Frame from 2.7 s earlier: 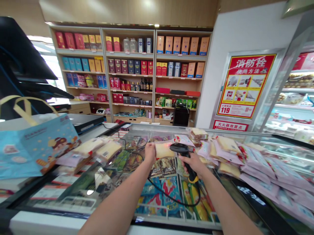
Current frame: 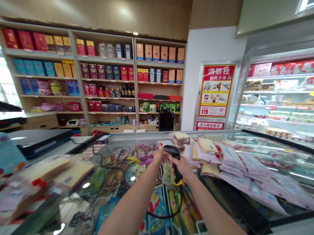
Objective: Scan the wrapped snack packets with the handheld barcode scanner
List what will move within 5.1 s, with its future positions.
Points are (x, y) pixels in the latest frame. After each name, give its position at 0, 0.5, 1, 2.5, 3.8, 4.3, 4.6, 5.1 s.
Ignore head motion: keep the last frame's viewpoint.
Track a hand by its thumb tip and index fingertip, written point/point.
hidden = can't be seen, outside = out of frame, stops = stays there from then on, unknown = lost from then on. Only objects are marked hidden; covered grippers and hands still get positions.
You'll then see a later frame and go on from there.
black and yellow barcode scanner: (175, 160) (177, 157) (170, 165) (76, 175) (171, 161) (178, 158) (176, 159) (174, 161)
pink snack packet: (166, 145) (160, 149) (151, 147) (52, 161) (33, 165) stops
clear-wrapped sandwich packet: hidden hidden (166, 149) hidden (161, 155) (160, 152) (159, 150) (159, 149)
left hand: (166, 149)/(165, 150) (156, 150)/(152, 152) (146, 153)/(144, 152) (41, 168)/(33, 171) (161, 157)/(157, 159) unknown
right hand: (167, 156)/(171, 162) (169, 154)/(173, 160) (162, 164)/(167, 166) (56, 179)/(73, 177) (164, 159)/(169, 164) (171, 155)/(175, 160) (170, 157)/(173, 162) (167, 159)/(172, 164)

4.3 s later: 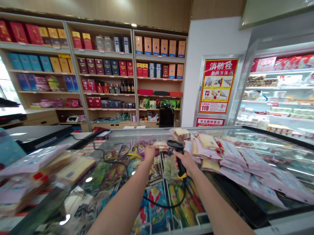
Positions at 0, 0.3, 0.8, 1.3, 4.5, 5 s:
black and yellow barcode scanner: (179, 154) (176, 155) (175, 157) (169, 164) (182, 146) (184, 146)
clear-wrapped sandwich packet: (160, 148) (159, 146) (160, 145) (152, 151) (80, 154) (80, 154)
right hand: (171, 151)/(175, 156) (170, 153)/(174, 157) (168, 155)/(172, 160) (162, 167)/(166, 166) (176, 144)/(178, 146) (178, 145)/(179, 146)

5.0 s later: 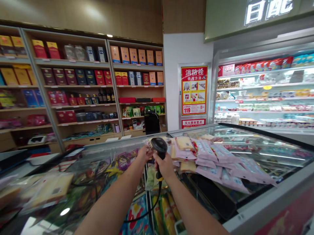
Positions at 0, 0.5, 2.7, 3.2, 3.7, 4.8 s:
black and yellow barcode scanner: (160, 153) (157, 160) (74, 205) (98, 189) (180, 175) (198, 186)
clear-wrapped sandwich packet: hidden (139, 167) hidden (42, 187) stops
clear-wrapped sandwich packet: (184, 143) (184, 143) (184, 143) (184, 143) (184, 143) (154, 155)
right hand: (154, 154)/(156, 155) (149, 160)/(153, 162) (52, 213)/(72, 213) (81, 199)/(93, 196) (170, 174)/(173, 176) (191, 182)/(190, 181)

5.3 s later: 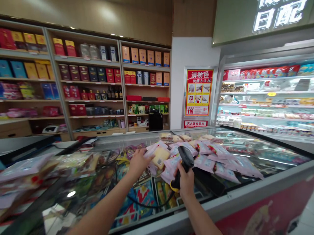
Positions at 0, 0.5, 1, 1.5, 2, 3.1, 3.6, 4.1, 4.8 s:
black and yellow barcode scanner: (181, 164) (166, 157) (143, 172) (149, 173) (147, 174) (62, 197) (112, 166) (152, 151) (153, 156)
clear-wrapped sandwich packet: (160, 157) (145, 155) (131, 158) (135, 157) (135, 158) (51, 198) (43, 202) stops
pink snack packet: (170, 171) (170, 171) (170, 171) (170, 171) (170, 171) (170, 171) (170, 171) (149, 174) (143, 154)
pink snack packet: (182, 173) (188, 181) stops
left hand: (152, 156)/(147, 152) (142, 158)/(139, 157) (123, 154)/(122, 159) (126, 153)/(129, 156) (126, 154)/(129, 155) (34, 205)/(17, 199) (106, 173)/(109, 170) (152, 169)/(148, 167) (140, 157)/(142, 154)

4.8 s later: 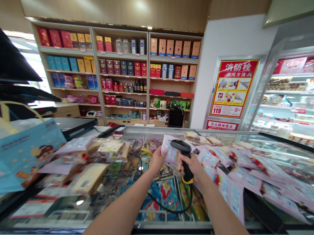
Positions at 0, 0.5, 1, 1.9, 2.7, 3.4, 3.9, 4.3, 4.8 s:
black and yellow barcode scanner: (184, 155) (182, 156) (141, 158) (155, 161) (192, 160) (188, 163) (185, 165) (184, 166) (154, 165)
pink snack packet: (171, 150) (167, 149) (143, 149) (98, 148) (105, 146) stops
clear-wrapped sandwich packet: (171, 162) (171, 162) (171, 162) (171, 162) (180, 158) (167, 157) (162, 154) (161, 154) (128, 152)
right hand: (177, 154)/(180, 159) (174, 157)/(177, 159) (132, 158)/(138, 161) (147, 161)/(152, 166) (185, 158)/(186, 161) (180, 161)/(183, 166) (177, 165)/(181, 171) (176, 165)/(181, 172) (146, 165)/(151, 173)

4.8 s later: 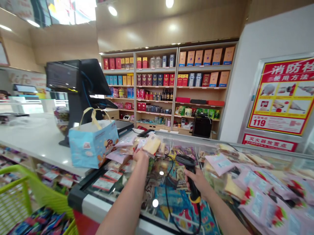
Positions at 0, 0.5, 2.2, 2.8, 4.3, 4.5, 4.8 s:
black and yellow barcode scanner: (189, 170) (161, 165) (225, 168) (217, 178) (212, 178) (209, 176) (185, 166)
clear-wrapped sandwich packet: (165, 153) (140, 146) (140, 149) stops
pink snack packet: (219, 163) (219, 163) (210, 157) (196, 163) (193, 153) (191, 152) (171, 146)
right hand: (182, 169)/(186, 178) (153, 164)/(158, 166) (218, 164)/(218, 167) (211, 182)/(212, 181) (206, 174)/(208, 181) (202, 173)/(203, 178) (179, 164)/(181, 171)

